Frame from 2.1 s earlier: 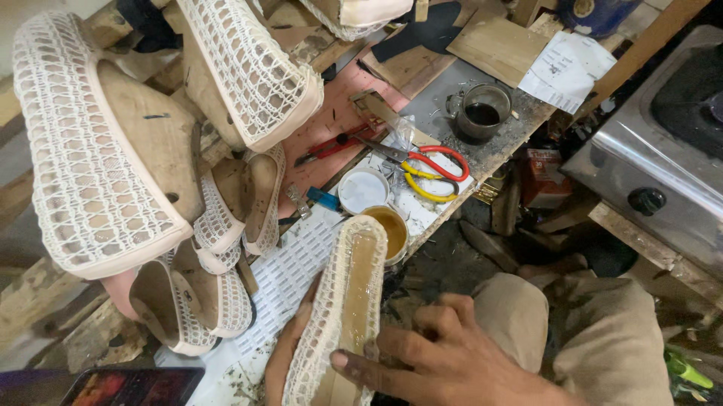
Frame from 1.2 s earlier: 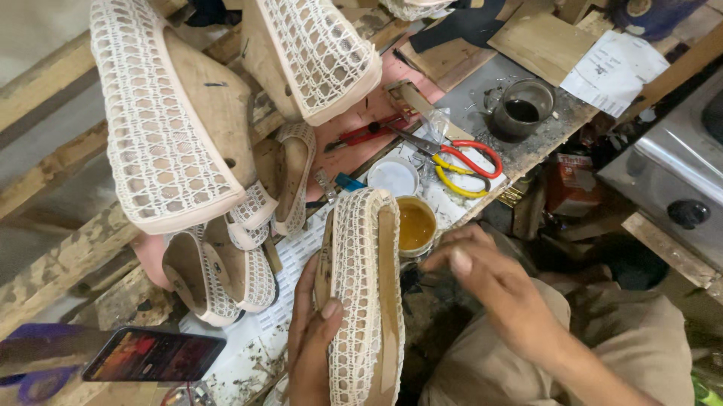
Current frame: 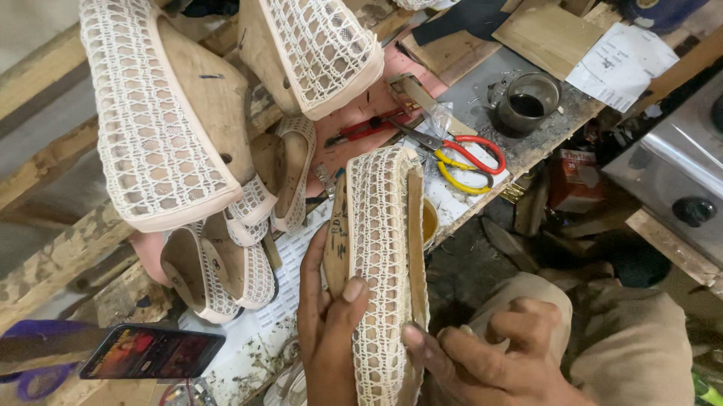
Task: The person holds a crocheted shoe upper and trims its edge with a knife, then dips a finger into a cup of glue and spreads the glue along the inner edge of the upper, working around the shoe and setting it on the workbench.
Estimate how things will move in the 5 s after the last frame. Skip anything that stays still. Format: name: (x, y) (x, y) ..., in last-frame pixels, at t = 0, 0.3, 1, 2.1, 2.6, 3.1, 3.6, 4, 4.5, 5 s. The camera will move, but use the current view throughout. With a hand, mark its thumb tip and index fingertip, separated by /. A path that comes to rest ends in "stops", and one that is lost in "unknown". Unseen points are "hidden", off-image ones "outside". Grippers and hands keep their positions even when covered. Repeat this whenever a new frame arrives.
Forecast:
cream crocheted shoe on wooden last: (382, 282) (382, 282) (403, 309) (354, 303) (394, 265) (428, 258) (428, 252) (438, 264) (443, 257) (429, 251)
left hand: (355, 282)/(327, 228) (358, 283)/(323, 228) (368, 300)/(363, 247) (321, 275)/(321, 244) (364, 252)/(360, 206) (402, 241)/(388, 189) (407, 234)/(387, 187) (417, 237)/(406, 189) (421, 227)/(429, 194) (378, 229)/(415, 208)
right hand: (435, 351)/(418, 341) (425, 354)/(428, 357) (496, 269)/(446, 236) (424, 229)/(416, 226) (451, 315)/(421, 276) (500, 314)/(462, 264) (479, 363)/(446, 341) (488, 322)/(445, 299) (503, 328)/(454, 304) (439, 364)/(477, 339)

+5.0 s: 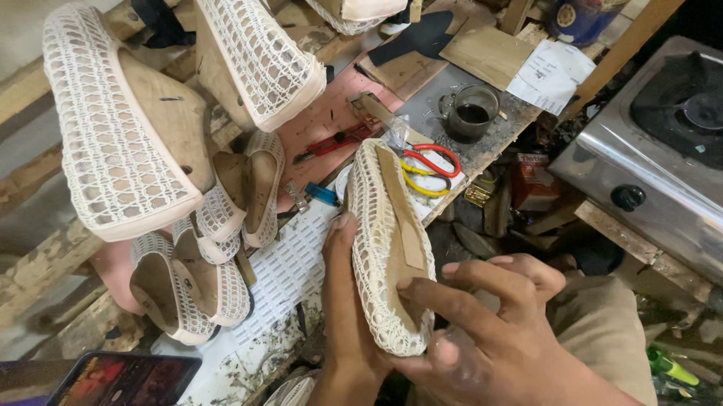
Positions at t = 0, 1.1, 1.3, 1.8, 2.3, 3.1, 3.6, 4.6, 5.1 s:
cream crocheted shoe on wooden last: (389, 250) (324, 343) (326, 322) (363, 301) (370, 298) (373, 302) (377, 304) (329, 314) (355, 311)
left hand: (339, 233)/(375, 212) (341, 340)/(310, 288) (327, 325)/(282, 297) (372, 325)/(347, 306) (385, 329)/(355, 304) (394, 330)/(358, 294) (389, 327)/(364, 297) (372, 332)/(308, 263) (365, 328)/(322, 272)
right hand: (401, 352)/(424, 317) (379, 234)/(381, 216) (403, 230)/(385, 241) (421, 343)/(387, 307) (426, 379)/(424, 366) (406, 361)/(418, 364) (460, 342)/(472, 360) (415, 280)/(398, 244) (393, 227)/(394, 229)

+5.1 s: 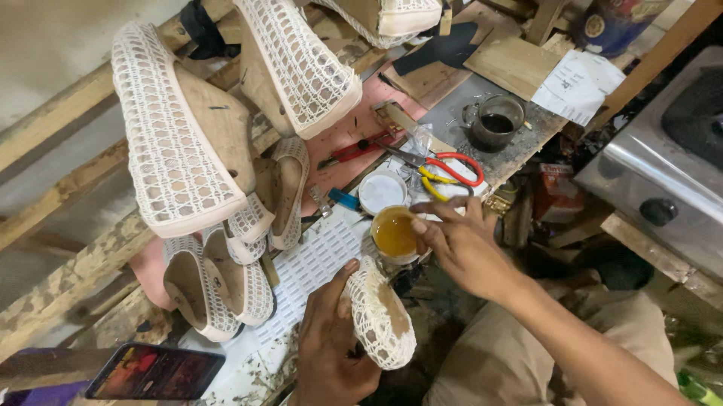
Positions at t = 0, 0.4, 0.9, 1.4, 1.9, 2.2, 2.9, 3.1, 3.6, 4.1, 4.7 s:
cream crocheted shoe on wooden last: (378, 316) (403, 297) (407, 295) (438, 295) (410, 327) (392, 299) (443, 320) (446, 319) (463, 322) (459, 321) (455, 315)
left hand: (388, 333)/(348, 275) (426, 332)/(363, 271) (449, 342)/(361, 272) (473, 345)/(387, 254) (418, 373)/(389, 244) (409, 360)/(365, 236) (446, 337)/(447, 295) (451, 338)/(448, 298) (458, 355)/(459, 294) (457, 364)/(459, 274) (441, 360)/(450, 268)
right hand: (416, 235)/(416, 236) (438, 229)/(431, 238) (439, 212)/(417, 228) (444, 224)/(421, 226) (428, 240)/(421, 220) (448, 231)/(441, 235) (487, 361)/(469, 311) (497, 342)/(486, 305) (489, 323)/(482, 315) (505, 313)/(501, 306) (516, 297)/(491, 271)

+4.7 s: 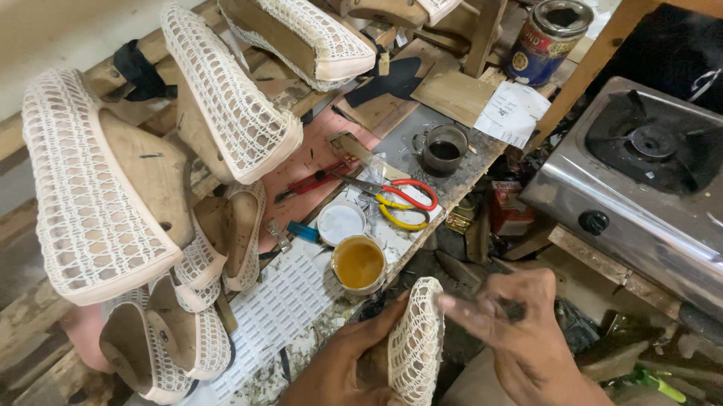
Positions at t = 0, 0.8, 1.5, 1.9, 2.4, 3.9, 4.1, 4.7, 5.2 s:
cream crocheted shoe on wooden last: (413, 344) (327, 342) (412, 350) (442, 343) (453, 336) (438, 325) (420, 325) (375, 320) (376, 327)
left hand: (402, 393)/(406, 296) (279, 328)/(334, 308) (378, 355)/(419, 296) (412, 346)/(448, 295) (437, 331)/(459, 282) (417, 277)/(444, 278) (400, 265)/(426, 275) (334, 272)/(379, 271) (332, 277)/(370, 275)
right hand: (469, 319)/(442, 297) (369, 265)/(365, 249) (479, 352)/(445, 288) (520, 336)/(479, 276) (535, 320)/(493, 284) (524, 297)/(467, 266) (501, 300)/(446, 272) (367, 272)/(359, 242) (404, 269)/(396, 250)

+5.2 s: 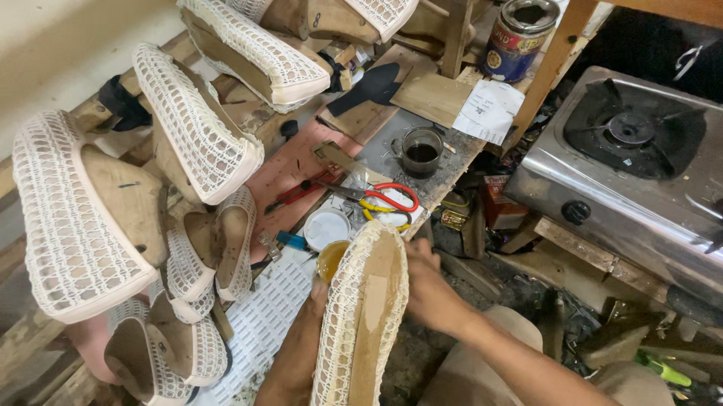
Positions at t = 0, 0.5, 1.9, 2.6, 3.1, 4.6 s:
cream crocheted shoe on wooden last: (361, 327) (420, 319) (425, 324) (406, 325) (399, 331) (412, 336)
left hand: (316, 282)/(356, 278) (396, 272)/(423, 273) (409, 273)/(428, 259) (382, 283)/(402, 277) (362, 292)/(397, 285) (391, 300)/(404, 273)
right hand: (389, 270)/(382, 251) (486, 320)/(442, 268) (482, 324)/(449, 309) (464, 319)/(425, 292) (498, 323)/(446, 270) (471, 308)/(444, 273)

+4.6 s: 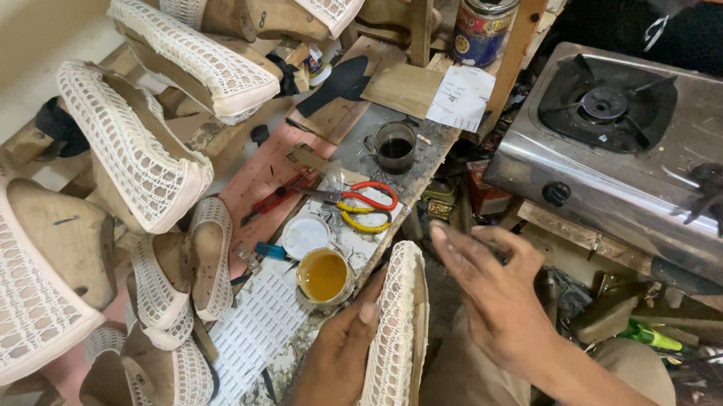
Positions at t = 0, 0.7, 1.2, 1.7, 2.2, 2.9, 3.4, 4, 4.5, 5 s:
cream crocheted shoe on wooden last: (396, 338) (379, 335) (381, 336) (398, 327) (370, 325) (388, 242) (397, 139) outside outside outside
left hand: (372, 304)/(385, 273) (341, 291)/(387, 278) (338, 283)/(392, 278) (357, 269)/(403, 267) (335, 271)/(387, 270) (357, 249)/(386, 223) (355, 332)/(321, 248) outside outside outside
right hand: (453, 304)/(422, 272) (435, 348)/(395, 342) (453, 327)/(401, 302) (440, 350)/(388, 331) (458, 353)/(398, 348) (459, 298)/(458, 220) (440, 225)/(495, 150) (447, 228)/(455, 177) (445, 233)/(448, 189) (408, 245)/(402, 192)

